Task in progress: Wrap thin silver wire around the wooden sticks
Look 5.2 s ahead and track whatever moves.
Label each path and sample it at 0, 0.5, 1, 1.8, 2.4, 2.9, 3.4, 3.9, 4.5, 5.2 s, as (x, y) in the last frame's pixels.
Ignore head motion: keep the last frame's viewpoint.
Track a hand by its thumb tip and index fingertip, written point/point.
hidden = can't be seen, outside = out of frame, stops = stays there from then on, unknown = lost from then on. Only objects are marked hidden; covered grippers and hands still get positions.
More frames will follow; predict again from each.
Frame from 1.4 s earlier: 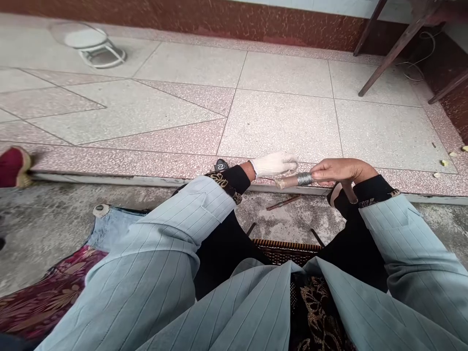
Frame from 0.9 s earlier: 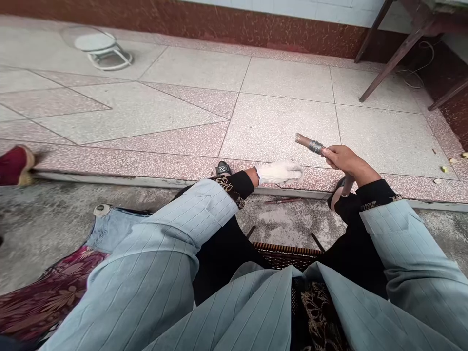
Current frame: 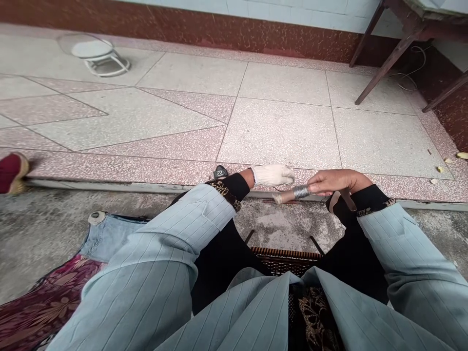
forked wooden stick with silver wire coil: (312, 189) (315, 162) (310, 194) (312, 170) (311, 175) (312, 170) (310, 191) (315, 169) (310, 180) (312, 181)
left hand: (292, 184)/(292, 186) (300, 190)/(301, 191) (292, 187)/(288, 189) (292, 182)/(292, 185) (295, 179)/(293, 184) (297, 186)/(293, 194) (291, 179)/(289, 184) (300, 193)/(297, 198) (297, 183)/(294, 190) unknown
right hand: (309, 191)/(321, 194) (309, 162)/(315, 168) (309, 199)/(316, 202) (308, 172)/(312, 181) (306, 176)/(316, 180) (309, 169)/(316, 180) (308, 194)/(318, 196) (311, 171)/(317, 181) (307, 185)/(314, 186) (310, 185)/(314, 191)

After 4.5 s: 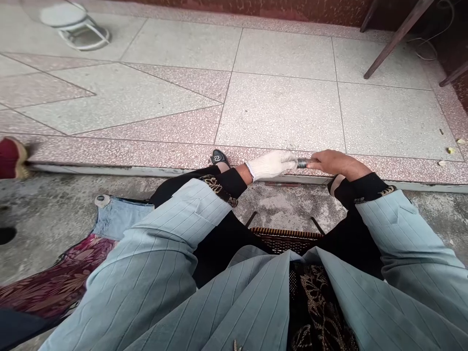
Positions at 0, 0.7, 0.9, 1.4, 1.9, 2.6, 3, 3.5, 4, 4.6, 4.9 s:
forked wooden stick with silver wire coil: (310, 163) (312, 163) (314, 180) (326, 144) (316, 182) (329, 157) (319, 190) (322, 151) (316, 181) (315, 159) (322, 155)
right hand: (307, 167)/(314, 168) (309, 167)/(314, 174) (312, 184)/(318, 186) (321, 147)/(325, 150) (313, 189)/(320, 192) (325, 158)/(332, 166) (317, 196)/(326, 197) (315, 153)/(320, 160) (314, 186)/(325, 190) (310, 163)/(318, 166) (318, 152)/(318, 162)

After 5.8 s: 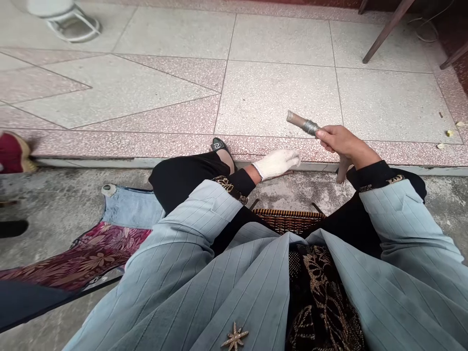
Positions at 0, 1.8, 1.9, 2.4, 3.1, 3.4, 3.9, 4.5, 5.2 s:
forked wooden stick with silver wire coil: (319, 133) (315, 160) (312, 168) (315, 140) (314, 175) (315, 138) (316, 137) (313, 152) (310, 169)
right hand: (312, 135)/(318, 143) (314, 162)/(324, 169) (311, 172)/(323, 175) (310, 143)/(319, 149) (312, 178)/(324, 178) (310, 142)/(318, 146) (313, 136)/(317, 147) (310, 156)/(318, 157) (309, 174)/(318, 177)

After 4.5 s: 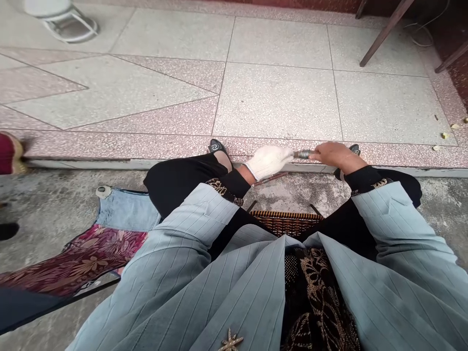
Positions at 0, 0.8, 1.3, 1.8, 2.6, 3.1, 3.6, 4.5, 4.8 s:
forked wooden stick with silver wire coil: (312, 154) (308, 171) (309, 146) (309, 164) (310, 137) (308, 171) (310, 145) (311, 172) (310, 172)
thin reddish-brown stick: (273, 177) (269, 181) (270, 180) (271, 180) (275, 183) (272, 187) (273, 179) (284, 195) (277, 188)
left hand: (292, 158)/(286, 159) (288, 148)/(287, 151) (292, 157)/(287, 158) (290, 156)/(287, 164) (294, 162)/(289, 167) (288, 153)/(284, 154) (291, 156)/(286, 156) stops
right hand: (308, 158)/(316, 159) (306, 177)/(316, 179) (304, 149)/(313, 152) (308, 167)/(315, 173) (304, 137)/(308, 149) (307, 175)/(316, 178) (305, 149)/(313, 150) (310, 175)/(320, 178) (308, 177)/(319, 176)

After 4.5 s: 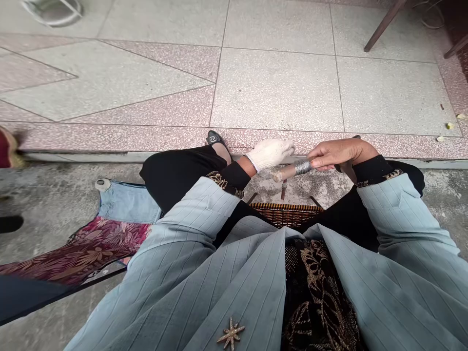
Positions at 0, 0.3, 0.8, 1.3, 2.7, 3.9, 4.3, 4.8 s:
forked wooden stick with silver wire coil: (312, 164) (311, 164) (311, 136) (310, 133) (308, 138) (308, 139) (302, 143) (316, 110)
thin reddish-brown stick: (284, 187) (276, 180) (271, 176) (294, 182) (287, 181) hidden (284, 180) (282, 183)
left hand: (292, 149)/(286, 154) (291, 150)/(285, 153) (297, 153)/(295, 162) (304, 157)/(304, 168) (279, 117)/(278, 125) unknown
right hand: (310, 167)/(320, 170) (308, 169)/(319, 168) (305, 138)/(314, 141) (306, 135)/(314, 143) (306, 140)/(314, 149) (305, 140)/(314, 149) (299, 146)/(309, 147) (317, 98)/(311, 117)

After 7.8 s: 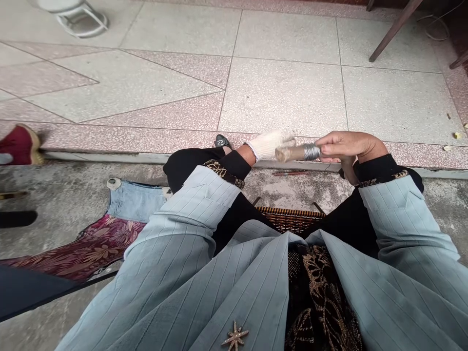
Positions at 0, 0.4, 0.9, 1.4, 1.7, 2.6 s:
forked wooden stick with silver wire coil: (321, 151) (314, 162) (325, 113) (321, 153) (314, 156) (318, 131)
right hand: (319, 153)/(328, 161) (310, 165)/(325, 166) (330, 100)/(319, 122) (318, 154)/(326, 161) (310, 160)/(322, 161) (316, 128)/(318, 142)

